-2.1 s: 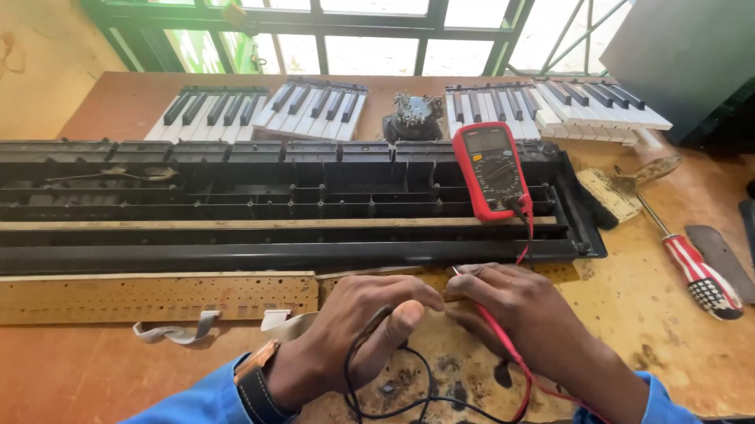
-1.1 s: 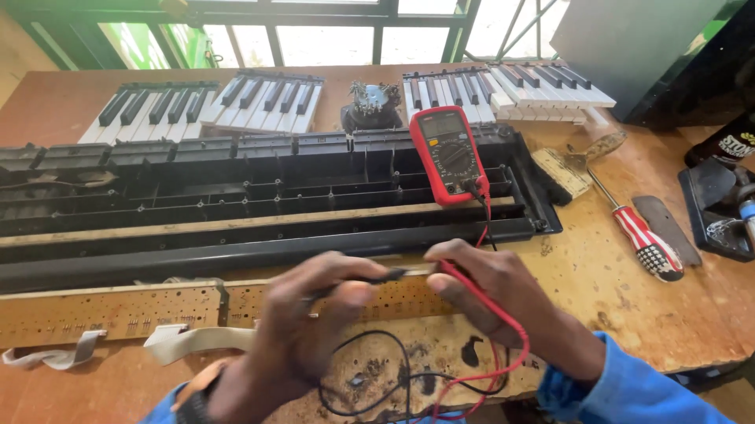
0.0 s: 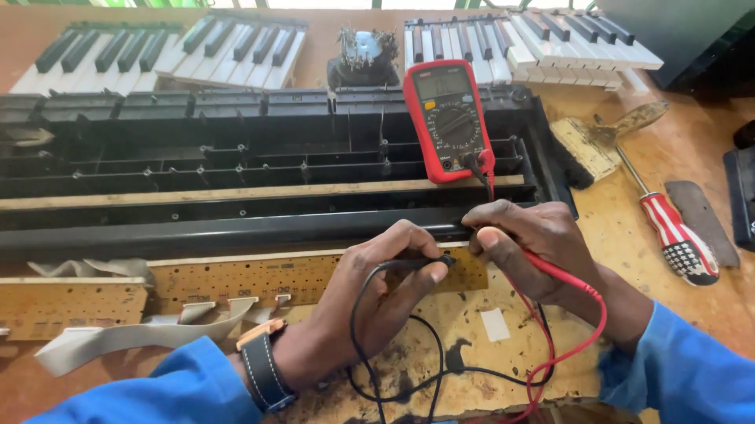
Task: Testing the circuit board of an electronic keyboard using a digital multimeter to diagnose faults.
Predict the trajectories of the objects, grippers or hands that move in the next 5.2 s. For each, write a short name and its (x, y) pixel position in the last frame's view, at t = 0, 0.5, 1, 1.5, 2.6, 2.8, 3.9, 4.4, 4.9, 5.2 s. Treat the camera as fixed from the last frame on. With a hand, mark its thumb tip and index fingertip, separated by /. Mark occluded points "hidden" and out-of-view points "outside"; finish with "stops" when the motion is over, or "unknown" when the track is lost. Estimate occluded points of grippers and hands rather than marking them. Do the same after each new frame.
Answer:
red digital multimeter: (448, 121) (448, 121) (448, 121) (448, 121) (448, 121) (448, 121) (448, 121) (448, 121) (446, 105) (493, 78)
red test probe: (537, 263) (543, 248) (550, 251) (549, 270) (544, 272) (543, 272) (536, 278) (602, 242) (475, 139) (566, 102)
black test probe: (419, 263) (421, 246) (423, 264) (427, 266) (426, 270) (426, 271) (429, 275) (428, 281) (383, 232) (380, 169)
left hand: (445, 264)/(434, 266) (443, 247)/(447, 241) (447, 268)/(446, 266) (449, 272)/(453, 267) (451, 273)/(454, 271) (450, 274)/(454, 272) (454, 281)/(455, 275) (454, 291)/(462, 283) (436, 244)/(440, 204) (432, 188)/(417, 142)
right hand: (485, 236)/(466, 222) (486, 255)/(486, 240) (510, 264)/(505, 265) (501, 284)/(497, 285) (496, 284)/(493, 285) (494, 284)/(492, 286) (490, 289)/(491, 294) (539, 244)/(504, 254) (419, 149)/(480, 108) (509, 90)/(531, 79)

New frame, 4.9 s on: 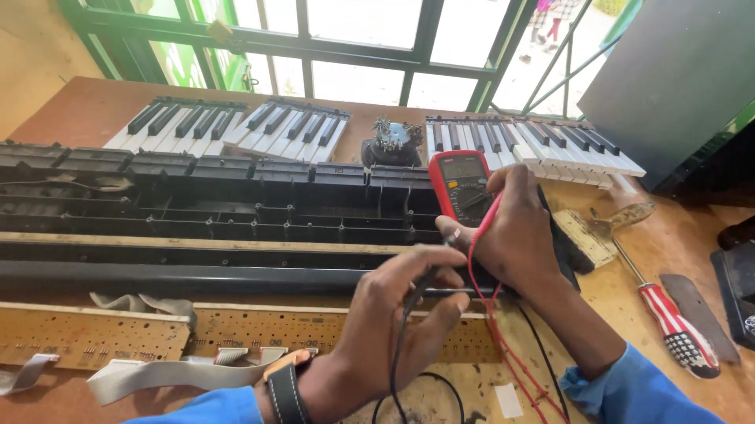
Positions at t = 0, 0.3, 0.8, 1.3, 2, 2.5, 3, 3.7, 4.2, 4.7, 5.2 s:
red digital multimeter: (464, 188) (504, 172) (491, 179) (474, 181) stops
red test probe: (488, 218) (563, 197) (541, 218) (498, 223) (525, 234) (532, 348) (537, 390) (530, 390) (527, 389) (523, 392) (522, 395)
black test probe: (422, 284) (417, 234) (422, 204) (431, 195) (434, 194) (427, 333) (432, 322) (435, 322) stops
left hand: (468, 296)/(467, 266) (460, 253)/(448, 216) (448, 191)/(451, 183) (457, 187)/(442, 169) (449, 195)/(429, 169) (450, 330)/(450, 322) (455, 330)/(457, 324) (458, 326)/(469, 318) (456, 328)/(467, 322) stops
right hand: (441, 222)/(493, 194) (518, 184)/(535, 177) (473, 216)/(532, 190) (443, 220)/(501, 200) (469, 221)/(510, 213) (472, 330)/(480, 331) (489, 378)/(495, 357) (493, 364)/(498, 353) (491, 364)/(496, 351) stops

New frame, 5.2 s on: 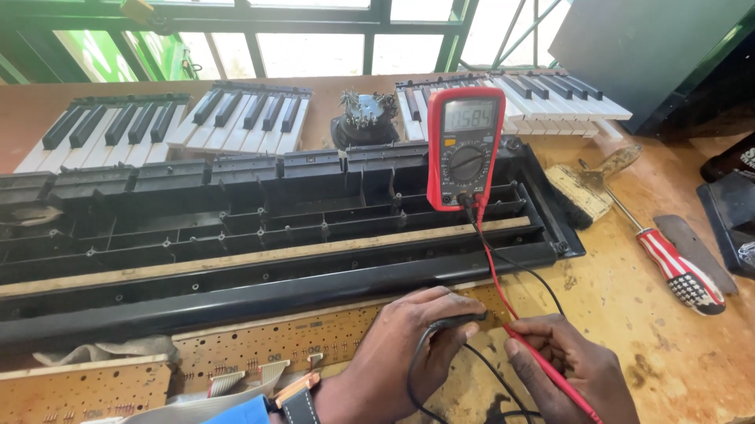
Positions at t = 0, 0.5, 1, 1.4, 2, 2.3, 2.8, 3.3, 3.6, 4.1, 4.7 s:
black test probe: (455, 320) (454, 320) (455, 321) (452, 323) (446, 319) (440, 317) (445, 320) (446, 318) (447, 320) (450, 322) (445, 316)
left hand: (477, 322)/(485, 313) (475, 322)/(485, 314) (475, 323)/(484, 315) (470, 326)/(483, 317) (466, 325)/(477, 312) (462, 327)/(467, 316) (469, 332)/(474, 318) (468, 329)/(475, 316) (468, 329)/(475, 317) (469, 331)/(478, 317) (465, 325)/(474, 313)

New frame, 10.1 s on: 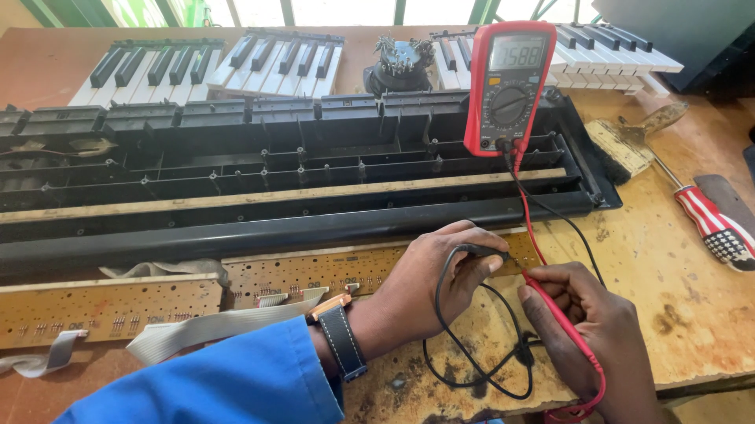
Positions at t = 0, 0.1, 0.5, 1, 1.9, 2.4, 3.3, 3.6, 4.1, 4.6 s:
black test probe: (484, 250) (483, 250) (483, 249) (482, 245) (474, 242) stops
left hand: (500, 255)/(509, 252) (501, 257)/(509, 251) (501, 255)/(510, 251) (499, 251)/(504, 247) (495, 250)/(495, 251) stops

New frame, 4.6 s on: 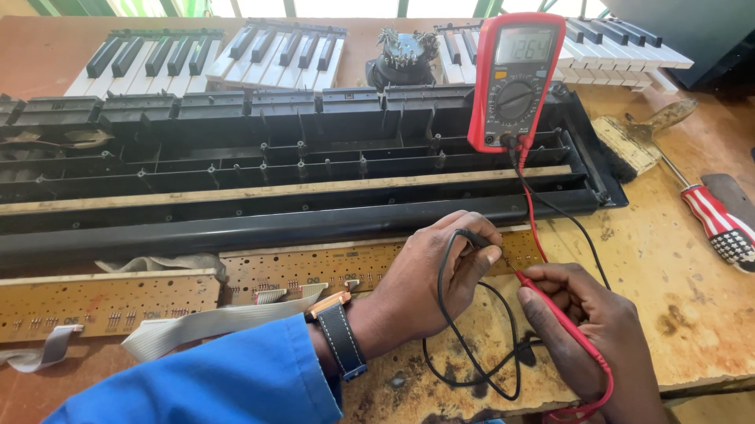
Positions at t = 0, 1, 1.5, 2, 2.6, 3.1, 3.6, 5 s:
red test probe: (560, 317) (557, 318) (553, 322) (557, 320) (551, 316) stops
left hand: (495, 248)/(498, 248) (497, 245)/(499, 249) (493, 244)/(496, 248) (489, 241)/(486, 246) (491, 240)/(486, 250) (489, 240)/(487, 250) (487, 241)/(486, 248) (486, 240)/(480, 248)
right hand: (524, 294)/(522, 280) (522, 294)/(519, 280) (517, 299)/(516, 282) (521, 295)/(527, 278) (515, 296)/(520, 277) (513, 299)/(517, 278) (509, 302)/(513, 282) (515, 297)/(518, 280)

